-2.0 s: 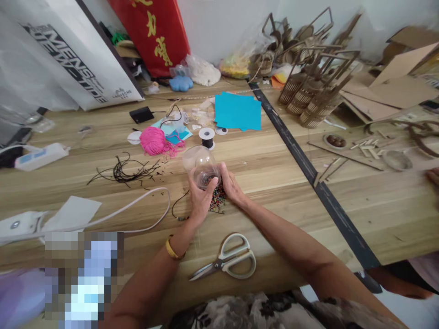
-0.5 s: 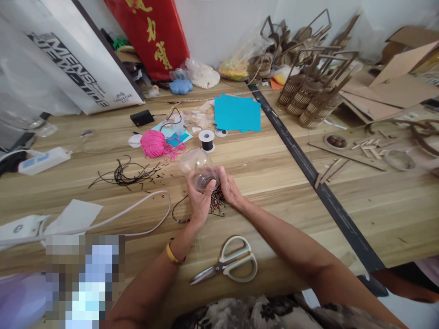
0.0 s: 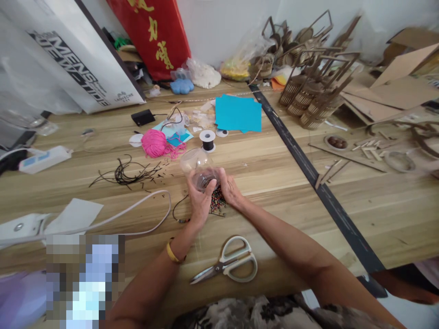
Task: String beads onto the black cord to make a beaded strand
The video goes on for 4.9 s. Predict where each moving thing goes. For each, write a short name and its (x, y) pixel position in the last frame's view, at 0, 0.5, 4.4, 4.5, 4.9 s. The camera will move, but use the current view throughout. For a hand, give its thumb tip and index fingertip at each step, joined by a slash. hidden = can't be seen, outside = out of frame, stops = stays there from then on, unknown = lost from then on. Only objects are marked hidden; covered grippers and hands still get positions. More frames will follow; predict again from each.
clear plastic jar: (198, 169) (204, 169) hidden hidden (175, 165)
right hand: (222, 169)/(205, 169) (223, 169)/(208, 165) (210, 194)/(197, 175) (209, 199)/(196, 180) (210, 207)/(196, 190)

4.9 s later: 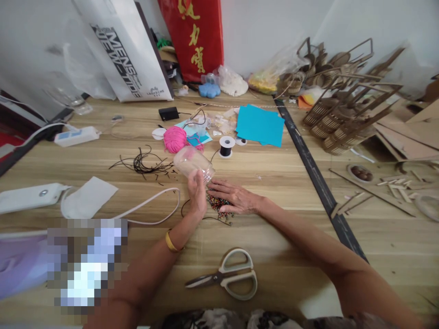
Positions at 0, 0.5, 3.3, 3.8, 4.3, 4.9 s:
pile of multicolored beads: (219, 203) (219, 208) (225, 208) (220, 208) (217, 209) (212, 210)
right hand: (219, 212)/(208, 193) (220, 222)/(208, 199) (251, 204)/(237, 184) (227, 220)/(221, 193) (218, 219)/(209, 193) (213, 227)/(204, 202)

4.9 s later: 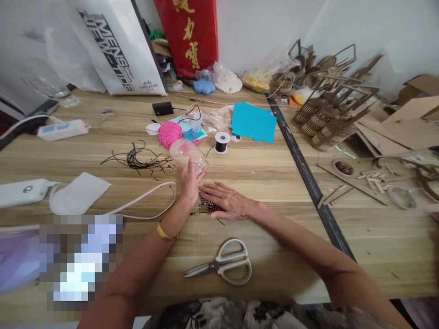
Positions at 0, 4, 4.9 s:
clear plastic jar: (188, 156) (313, 195) (313, 195)
pile of multicolored beads: (209, 203) (220, 200) (220, 200)
right hand: (210, 219)/(200, 196) (226, 234)/(224, 230) (228, 232)/(230, 231)

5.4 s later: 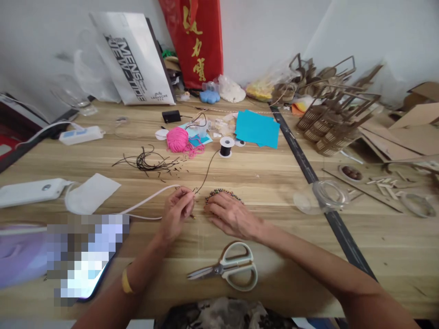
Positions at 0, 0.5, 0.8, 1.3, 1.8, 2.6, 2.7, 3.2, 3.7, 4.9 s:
pile of multicolored beads: (224, 196) (224, 196) (224, 196) (218, 204) (226, 205) (227, 210) (227, 210) (222, 205) (226, 207) (228, 209)
black cord with strung beads: (195, 193) (195, 193) (198, 192) (204, 185) (188, 206) (189, 208) (189, 207) (189, 202) (207, 178) (192, 205)
left hand: (193, 193)/(191, 201) (192, 193)/(191, 200) (202, 198)/(199, 203) (205, 195)/(206, 203) (221, 201)/(224, 203) (223, 209)/(226, 210) (222, 207)/(225, 210) (215, 191)/(218, 197) (221, 187)/(219, 191) (227, 201)/(230, 203)
right hand: (211, 219)/(207, 214) (198, 212)/(199, 209) (203, 213)/(206, 213) (215, 220)/(209, 204) (227, 230)/(224, 188) unknown

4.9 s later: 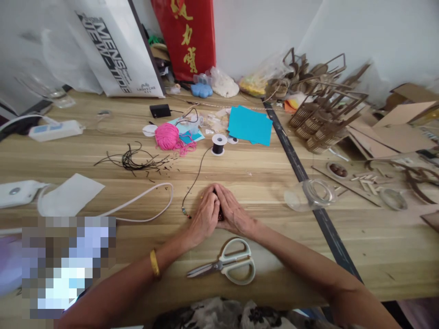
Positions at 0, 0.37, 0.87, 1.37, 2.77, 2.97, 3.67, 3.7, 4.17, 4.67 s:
pile of multicolored beads: (219, 209) (220, 206) (219, 203) (212, 200) (218, 199) (218, 199) (218, 199) (214, 201) (217, 197) (217, 197)
black cord with strung beads: (183, 206) (182, 205) (181, 204) (178, 202) (196, 177) (198, 175) (179, 192) (178, 193) stops
left hand: (219, 201)/(222, 203) (218, 197)/(221, 198) (216, 193)/(219, 196) (205, 182)/(207, 187) (195, 176)/(192, 185) (203, 187)/(200, 197) (208, 207)/(201, 213) (208, 210)/(201, 215) (210, 227)/(205, 230) (212, 219)/(208, 220)
right hand: (209, 223)/(216, 187) (209, 216)/(216, 184) (209, 219)/(213, 182) (210, 217)/(212, 183) (196, 221)/(191, 214) (184, 230)/(182, 214) (215, 234)/(211, 230) (219, 231)/(215, 227) (236, 219)/(239, 217) (232, 215)/(234, 219)

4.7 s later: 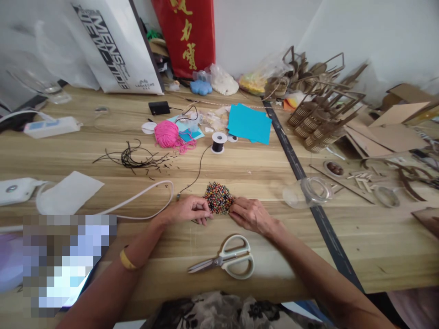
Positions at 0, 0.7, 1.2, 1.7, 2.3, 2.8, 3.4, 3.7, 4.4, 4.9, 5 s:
black cord with strung beads: (179, 194) (183, 189) (183, 189) (192, 183) (179, 195) (178, 195) (177, 195) (190, 184) (178, 196) (190, 184) (191, 184)
left hand: (213, 216)/(208, 218) (195, 219)/(192, 222) (200, 216)/(195, 218) (198, 196)/(193, 201) (205, 194)/(204, 200) (208, 197)/(209, 203) (206, 194)/(206, 200) (209, 195)/(206, 201) (218, 211)/(213, 211) (210, 199)/(204, 202) (211, 199)/(206, 201)
right hand: (231, 213)/(233, 216) (209, 224)/(202, 223) (207, 214)/(204, 214) (208, 217)/(203, 210) (223, 227)/(222, 183) (217, 224)/(212, 181) (219, 224)/(215, 181) (222, 217)/(219, 189) (219, 211)/(216, 210) (227, 270)/(220, 245) (227, 271)/(220, 246)

